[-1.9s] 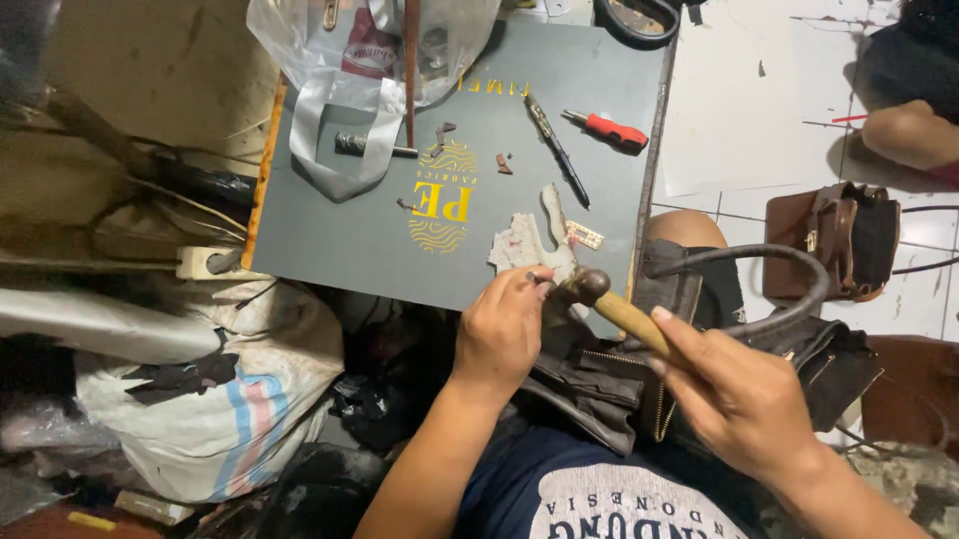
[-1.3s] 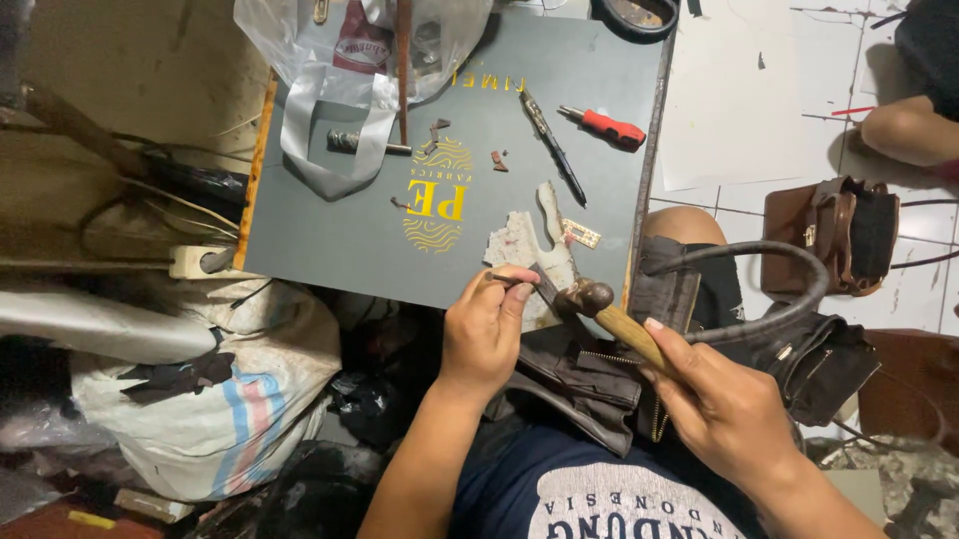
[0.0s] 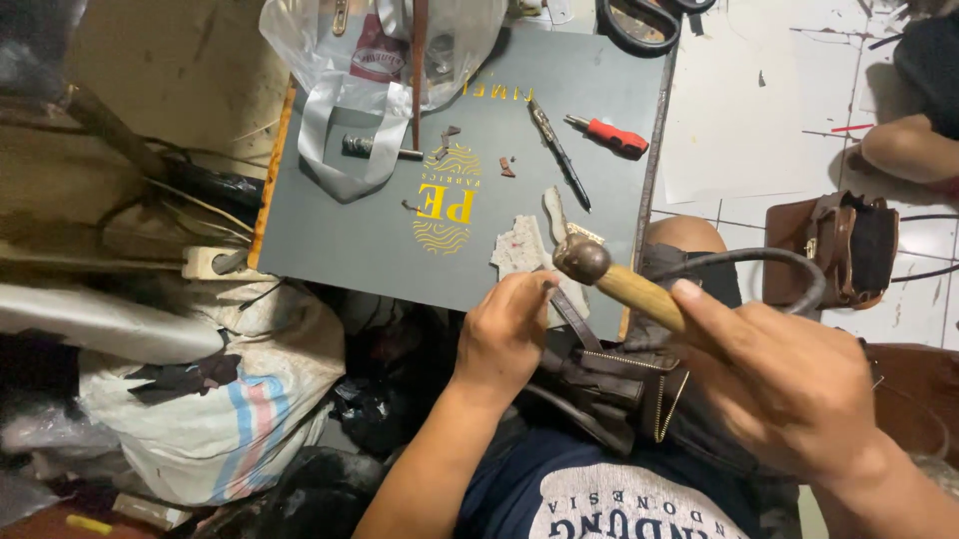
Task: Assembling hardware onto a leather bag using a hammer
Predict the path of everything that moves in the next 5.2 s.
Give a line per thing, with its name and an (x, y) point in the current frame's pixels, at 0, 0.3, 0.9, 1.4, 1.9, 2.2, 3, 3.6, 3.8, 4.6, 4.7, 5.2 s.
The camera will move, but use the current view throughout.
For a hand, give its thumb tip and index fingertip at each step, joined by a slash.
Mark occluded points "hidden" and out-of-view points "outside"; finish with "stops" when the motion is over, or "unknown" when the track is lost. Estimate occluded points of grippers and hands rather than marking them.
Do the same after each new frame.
wooden-handled hammer: (629, 289) (617, 305) (628, 325) (628, 326) (626, 324) (699, 315) (637, 336) (638, 335) (637, 336) (648, 320) (673, 320) (631, 315)
thin metal hole punch: (545, 284) (535, 282) (518, 278) (524, 271) (538, 272) (550, 277) (535, 286) (533, 277) (533, 277) (555, 287) (560, 291) (550, 287)
left hand: (538, 294)/(549, 279) (537, 298)/(552, 277) (533, 286)/(542, 276) (537, 281)/(543, 283) (541, 283)/(547, 286) (547, 286)/(557, 275) (545, 292)/(552, 281) (547, 287)/(554, 287) (548, 287)/(555, 285) (554, 294)/(566, 282) (558, 298)/(566, 282) (550, 300)/(562, 286)
right hand: (679, 355)/(692, 292) (671, 360)/(669, 302) (656, 382)/(661, 331) (656, 382)/(661, 331) (659, 380)/(662, 325) (705, 376)/(759, 320) (666, 394)/(671, 341) (668, 391)/(672, 338) (667, 390)/(672, 337) (692, 384)/(700, 323) (697, 378)/(718, 317) (692, 383)/(703, 317)

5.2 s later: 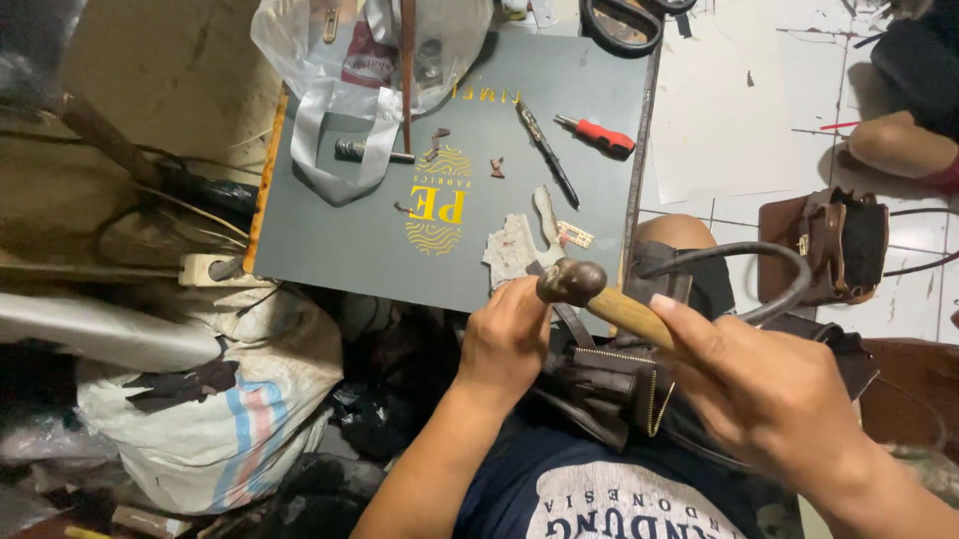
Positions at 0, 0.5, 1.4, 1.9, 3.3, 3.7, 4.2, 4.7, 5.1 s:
wooden-handled hammer: (614, 305) (619, 325) (619, 326) (659, 317) (620, 328) (619, 328) (620, 327) (621, 328) (630, 304)
thin metal hole punch: (536, 282) (526, 278) (521, 279) (540, 286) (511, 282) (502, 279) (508, 281) (510, 281) (526, 279)
left hand: (537, 295)/(548, 280) (535, 287)/(535, 289) (530, 288)/(537, 290) (537, 293)/(549, 281) (528, 290)/(537, 282) (523, 282)/(525, 277) (523, 283)/(528, 278) (525, 283)/(529, 279) (535, 284)/(539, 276)
right hand: (675, 370)/(682, 304) (655, 379)/(654, 328) (656, 379)/(653, 329) (678, 375)/(699, 317) (653, 381)/(653, 331) (651, 382)/(653, 331) (654, 381)/(656, 330) (654, 380)/(654, 330) (668, 364)/(678, 304)

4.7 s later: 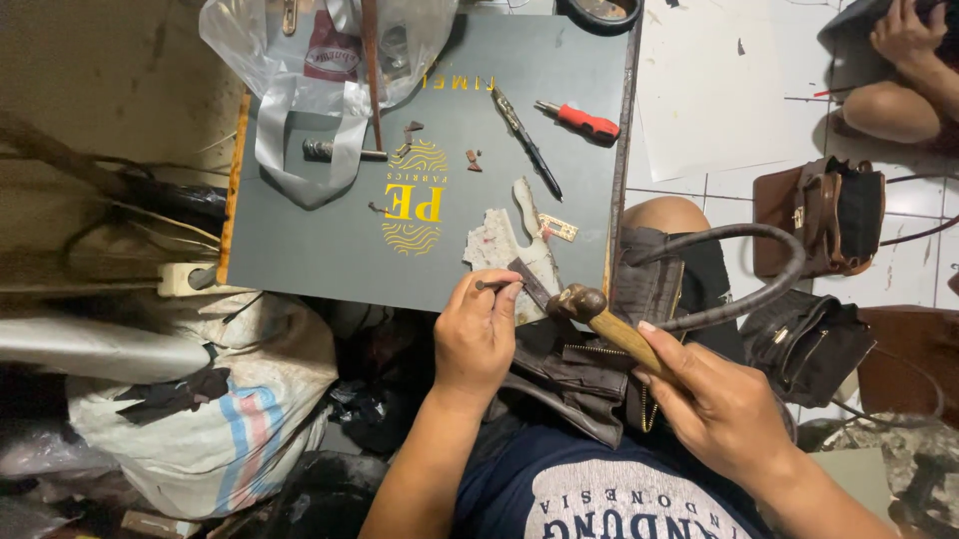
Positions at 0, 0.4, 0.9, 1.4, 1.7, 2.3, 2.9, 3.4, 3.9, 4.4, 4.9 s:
wooden-handled hammer: (611, 326) (618, 306) (601, 302) (604, 318) (604, 318) (605, 309) (600, 317) (603, 324) (603, 321) (600, 320) (594, 302)
thin metal hole punch: (493, 284) (509, 282) (510, 277) (480, 271) (485, 277) (507, 278) (502, 289) (476, 287) (487, 289) (504, 289) (519, 280)
right hand: (647, 379)/(645, 329) (659, 366)/(668, 305) (638, 363)/(642, 304) (638, 374)/(639, 322) (637, 374)/(638, 321) (645, 370)/(650, 308) (637, 376)/(639, 319) (634, 379)/(635, 326) (634, 375)/(635, 321) (638, 375)/(637, 318) (647, 356)/(640, 297)

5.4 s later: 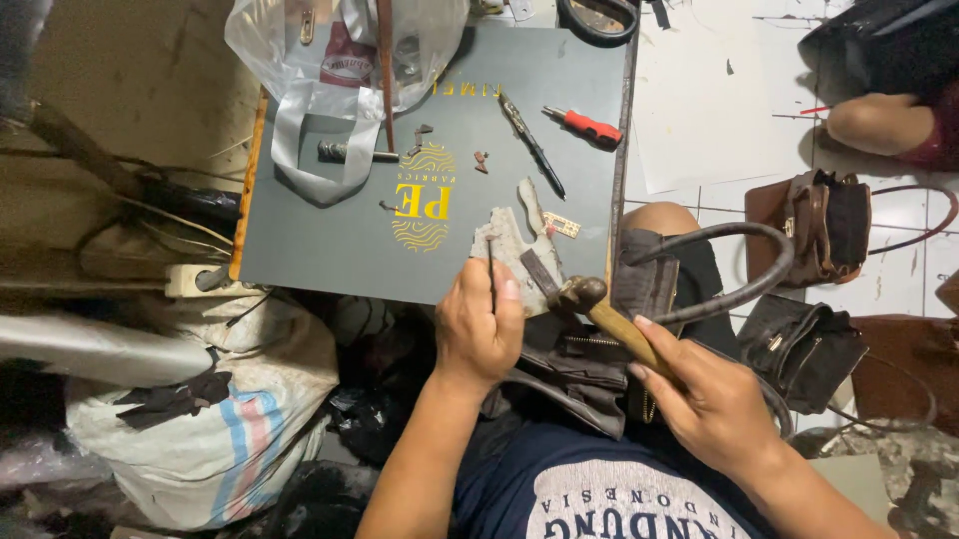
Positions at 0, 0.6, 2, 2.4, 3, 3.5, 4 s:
wooden-handled hammer: (611, 320) (610, 327) (610, 326) (610, 324) (613, 327) (614, 327) (649, 294)
thin metal hole punch: (491, 269) (559, 264) (539, 244) (465, 250) (498, 270) (503, 277) (539, 274)
left hand: (507, 287)/(503, 285) (543, 281)/(525, 285) (544, 275)/(524, 273) (470, 253)/(485, 267) (518, 277)/(524, 267) (523, 279)/(527, 272) (532, 281)/(544, 268)
right hand: (638, 378)/(641, 322) (641, 378)/(642, 331) (640, 374)/(642, 329) (640, 373)/(642, 327) (639, 375)/(642, 325) (639, 374)/(642, 324) (675, 353)/(698, 297)

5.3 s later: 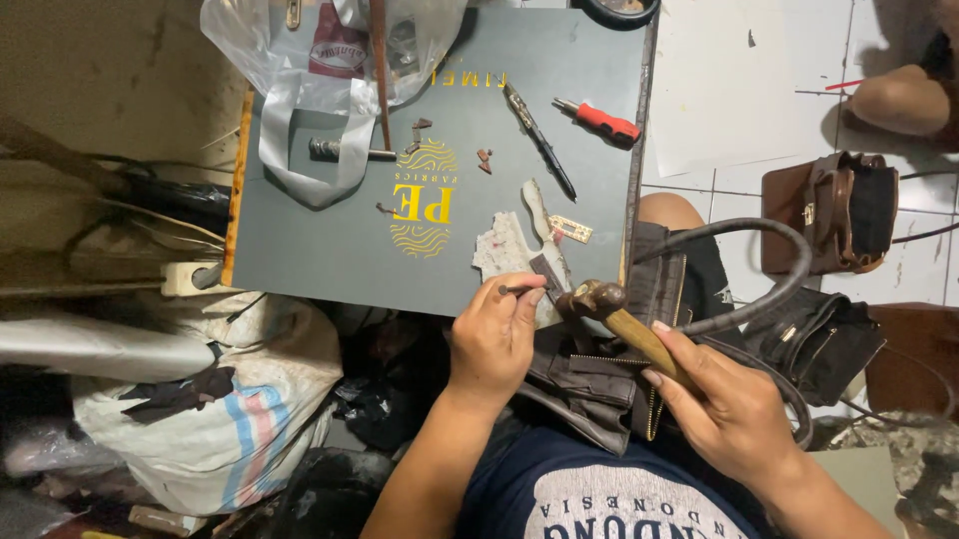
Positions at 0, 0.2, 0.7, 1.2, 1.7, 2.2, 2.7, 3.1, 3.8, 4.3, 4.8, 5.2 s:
wooden-handled hammer: (626, 326) (624, 324) (630, 314) (622, 323) (623, 322) (628, 308) (624, 328) (626, 327) (731, 346) (623, 335) stops
thin metal hole punch: (514, 290) (524, 289) (516, 287) (507, 286) (518, 285) (513, 282) (509, 278) (510, 277) (550, 282) (514, 274) (539, 263) (554, 298)
left hand: (532, 293)/(537, 282) (538, 292)/(542, 282) (544, 299)/(553, 280) (526, 291)/(531, 282) (534, 290)/(540, 279) (540, 292)/(551, 275) (527, 286)/(532, 277) (527, 285)/(534, 276) (543, 289)/(552, 274) (528, 284)/(526, 289) (557, 294)/(534, 267) (537, 292)/(540, 286)
right hand: (654, 381)/(663, 327) (656, 381)/(661, 327) (682, 379)/(700, 315) (654, 382)/(658, 328) (656, 381)/(662, 326) (676, 370)/(690, 304) (653, 386)/(661, 334) (653, 385)/(661, 332) (715, 379)/(755, 331) (656, 391)/(664, 340) stops

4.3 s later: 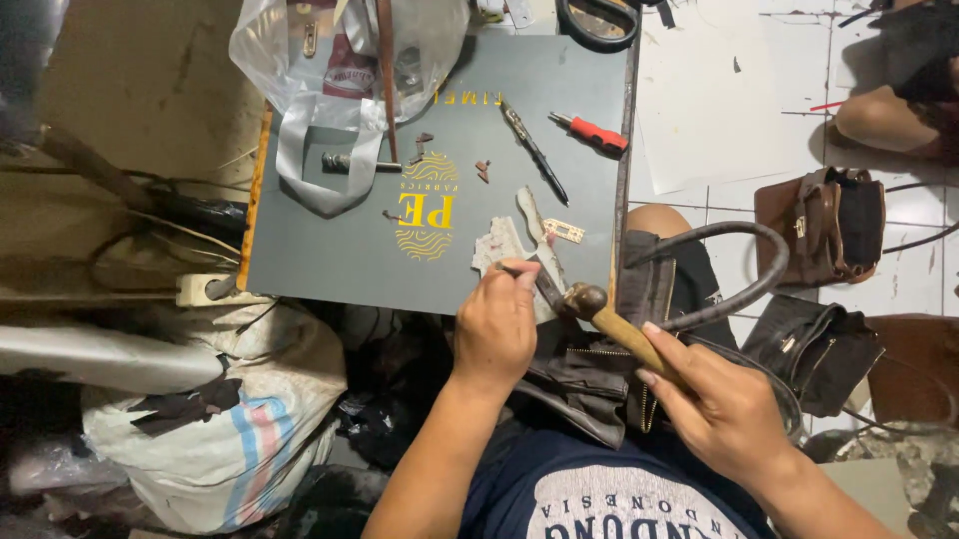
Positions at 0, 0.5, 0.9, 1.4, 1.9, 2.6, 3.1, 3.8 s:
wooden-handled hammer: (614, 326) (617, 326) (616, 327) (616, 326) (617, 327) (619, 328) (620, 326) (614, 303)
thin metal hole punch: (511, 269) (535, 262) (549, 293) (547, 299) (510, 253) (504, 258) (524, 260) (538, 277)
left hand: (523, 278)/(522, 284) (552, 291)/(530, 265) (533, 288)/(536, 282) (522, 296)/(538, 288) (504, 270)/(509, 265) (515, 266)/(523, 260) (528, 269)/(530, 270) (528, 282)/(541, 271)
right hand: (647, 380)/(652, 328) (646, 381)/(651, 329) (647, 378)/(649, 329) (648, 378)/(651, 330) (647, 379)/(650, 329) (646, 377)/(650, 329) (646, 377)/(650, 327) (661, 361)/(665, 301)

